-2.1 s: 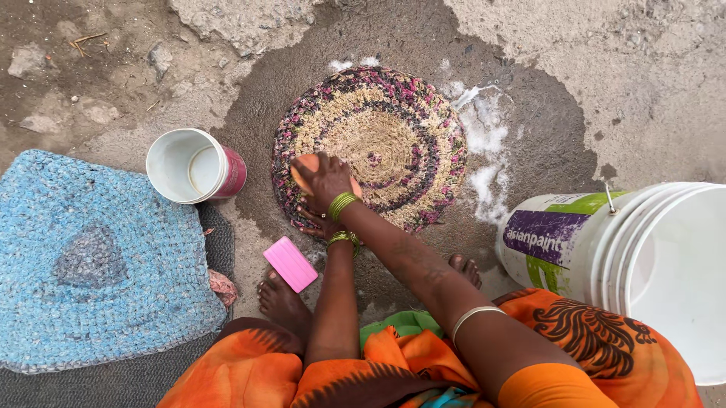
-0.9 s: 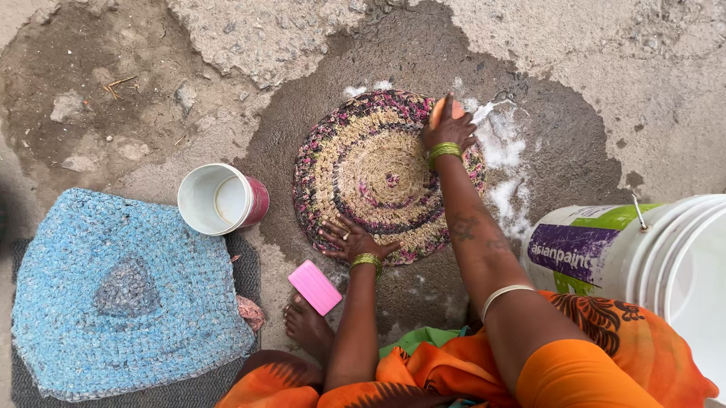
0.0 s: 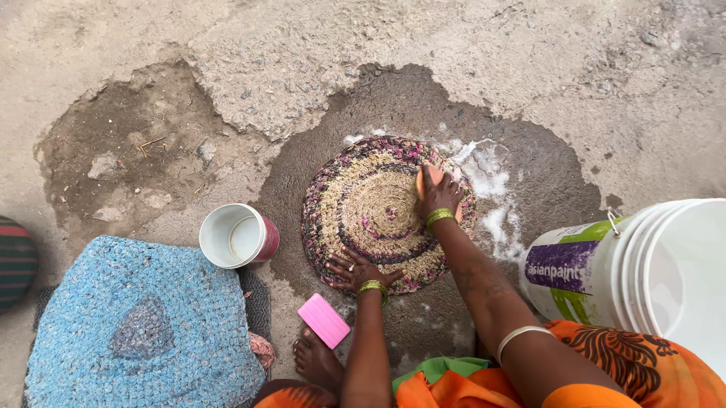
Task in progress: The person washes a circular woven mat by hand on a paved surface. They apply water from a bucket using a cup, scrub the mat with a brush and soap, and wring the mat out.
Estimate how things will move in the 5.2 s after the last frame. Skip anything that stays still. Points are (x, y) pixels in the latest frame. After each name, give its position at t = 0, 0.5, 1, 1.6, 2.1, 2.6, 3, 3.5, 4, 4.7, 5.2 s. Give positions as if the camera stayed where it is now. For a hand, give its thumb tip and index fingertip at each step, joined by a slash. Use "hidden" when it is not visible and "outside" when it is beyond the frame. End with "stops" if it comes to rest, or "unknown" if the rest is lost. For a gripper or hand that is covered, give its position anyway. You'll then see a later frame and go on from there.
orange oval scrub brush: (438, 193) (407, 249) (397, 250) (421, 260) stops
left hand: (405, 274)/(342, 247) (387, 256)/(344, 239) (396, 248)/(369, 214) (440, 238)/(423, 214) (439, 231)/(429, 201) (424, 221)/(409, 202) (421, 220)/(395, 194) (417, 214)/(385, 193) (406, 200)/(377, 176) (399, 210)/(378, 191) (382, 209)/(363, 192)
right hand: (422, 203)/(423, 162) (388, 264)/(379, 227) (393, 240)/(392, 219) (419, 281)/(398, 244) (421, 267)/(407, 238) (420, 198)/(392, 226) (394, 246)/(385, 224) (391, 257)/(377, 227) (370, 211)/(387, 216) (386, 186)/(373, 198) (378, 212)/(359, 209)

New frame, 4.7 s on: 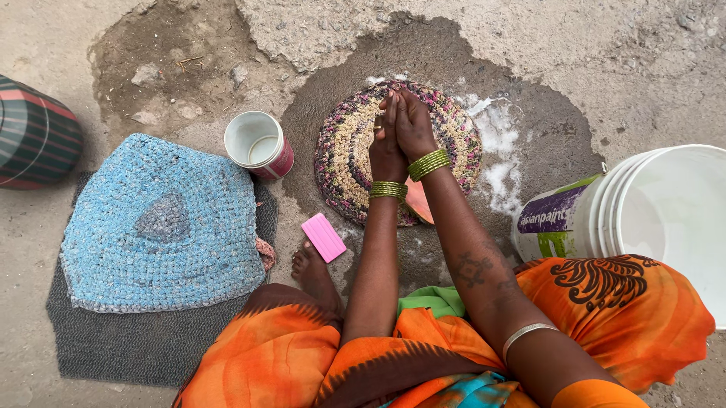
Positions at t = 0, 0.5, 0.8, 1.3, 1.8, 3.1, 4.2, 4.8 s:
orange oval scrub brush: (422, 199) (422, 199) (422, 199) (422, 199) (422, 199) (422, 199) (422, 199) (434, 191)
left hand: (406, 128)/(388, 98) (391, 122)/(375, 94) (398, 125)/(375, 96) (393, 121)/(376, 94) (393, 119)/(378, 95) (390, 121)/(376, 95) (391, 135)/(380, 104) (371, 190)/(334, 194)
right hand: (396, 94)/(384, 108) (386, 114)/(369, 109) (383, 94)/(362, 123) (376, 110)/(363, 120) (377, 136)/(364, 120) (367, 138)/(367, 127) (375, 135)/(372, 127) (421, 209)/(439, 170)

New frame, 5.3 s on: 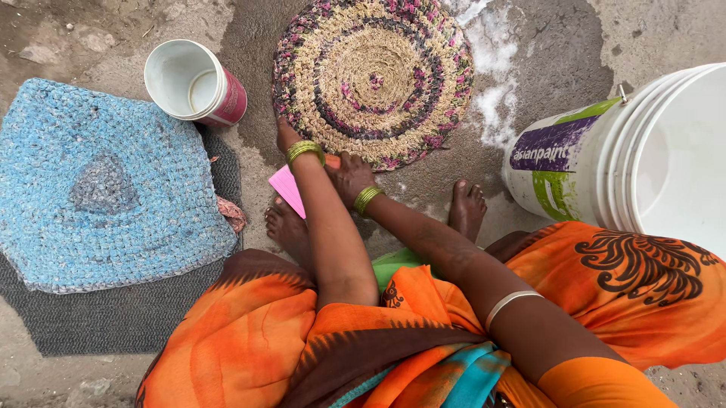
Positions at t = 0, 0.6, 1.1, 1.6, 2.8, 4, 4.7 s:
round multicolored woven mat: (373, 79) (391, 82) (384, 87) (386, 72) stops
orange oval scrub brush: (336, 167) (367, 144) (467, 107) (434, 115) (463, 71) (344, 96) (430, 22)
left hand: (279, 117)/(288, 123) (285, 112)/(299, 120) (309, 118)/(292, 123) (364, 125)/(326, 117) (420, 150)/(356, 115) (414, 154)/(355, 122) (420, 152)/(358, 116)
right hand: (324, 192)/(319, 158) (350, 163)/(360, 121) (441, 111)/(477, 82) (412, 134)/(428, 93) (436, 90)/(466, 50) (340, 129)/(335, 78) (411, 49)/(434, 2)

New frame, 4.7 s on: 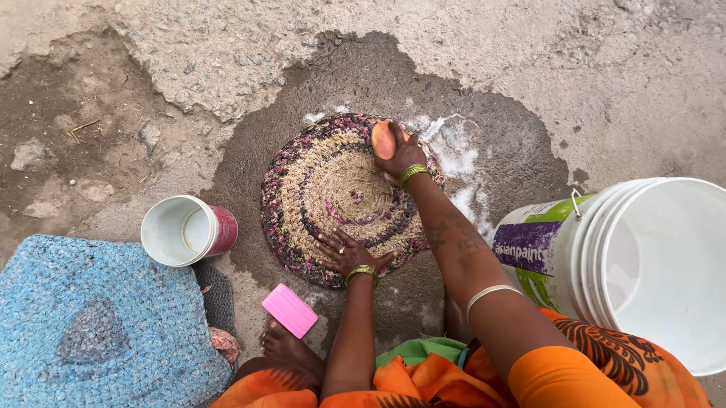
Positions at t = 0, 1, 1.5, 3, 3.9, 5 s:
orange oval scrub brush: (388, 143) (388, 224) (368, 236) (347, 231) (369, 234) (412, 179)
left hand: (396, 257)/(332, 229) (413, 187)/(388, 152) (445, 215)/(425, 173) (498, 266)/(520, 242) (483, 223)/(491, 203) (396, 256)/(326, 238)
right hand: (374, 165)/(389, 123) (368, 244)/(392, 199) (370, 251)/(386, 206) (384, 258)/(390, 210) (374, 261)/(374, 207) (397, 196)/(422, 170)

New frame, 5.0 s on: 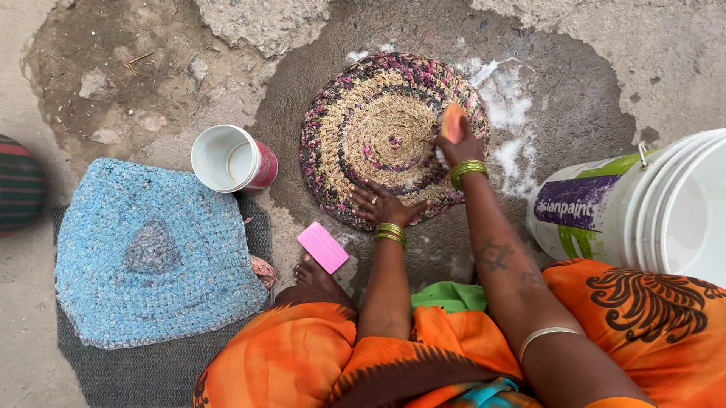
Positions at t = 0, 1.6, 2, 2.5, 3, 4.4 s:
orange oval scrub brush: (453, 126) (408, 147) (399, 127) (348, 165) (486, 93) (337, 161)
right hand: (436, 142)/(464, 118) (391, 171)/(412, 132) (390, 156)/(399, 118) (348, 191)/(346, 152) (455, 106)/(487, 76) (344, 182)/(323, 148)

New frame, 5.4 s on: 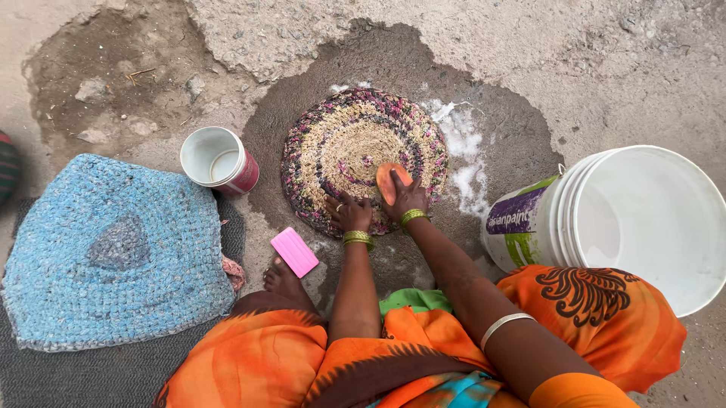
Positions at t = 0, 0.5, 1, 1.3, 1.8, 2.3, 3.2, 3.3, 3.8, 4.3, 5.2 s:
orange oval scrub brush: (395, 185) (368, 212) (373, 215) (384, 207) (465, 186) (464, 197) stops
left hand: (368, 197)/(338, 190) (355, 191)/(337, 200) (352, 189)/(348, 197) (354, 186)/(349, 190) (321, 201)/(295, 215) (310, 208)/(284, 213) (324, 207)/(290, 202) (321, 208)/(291, 199) (348, 204)/(347, 182) (333, 195)/(327, 194) (343, 199)/(330, 199)
right hand: (381, 203)/(397, 168) (359, 240)/(360, 207) (371, 243)/(362, 200) (383, 229)/(387, 182) (440, 184)/(480, 187) (415, 185)/(440, 165) (412, 185)/(441, 170) (413, 184)/(439, 165) (398, 192)/(379, 169) (393, 186)/(396, 181) (390, 188)/(409, 171)

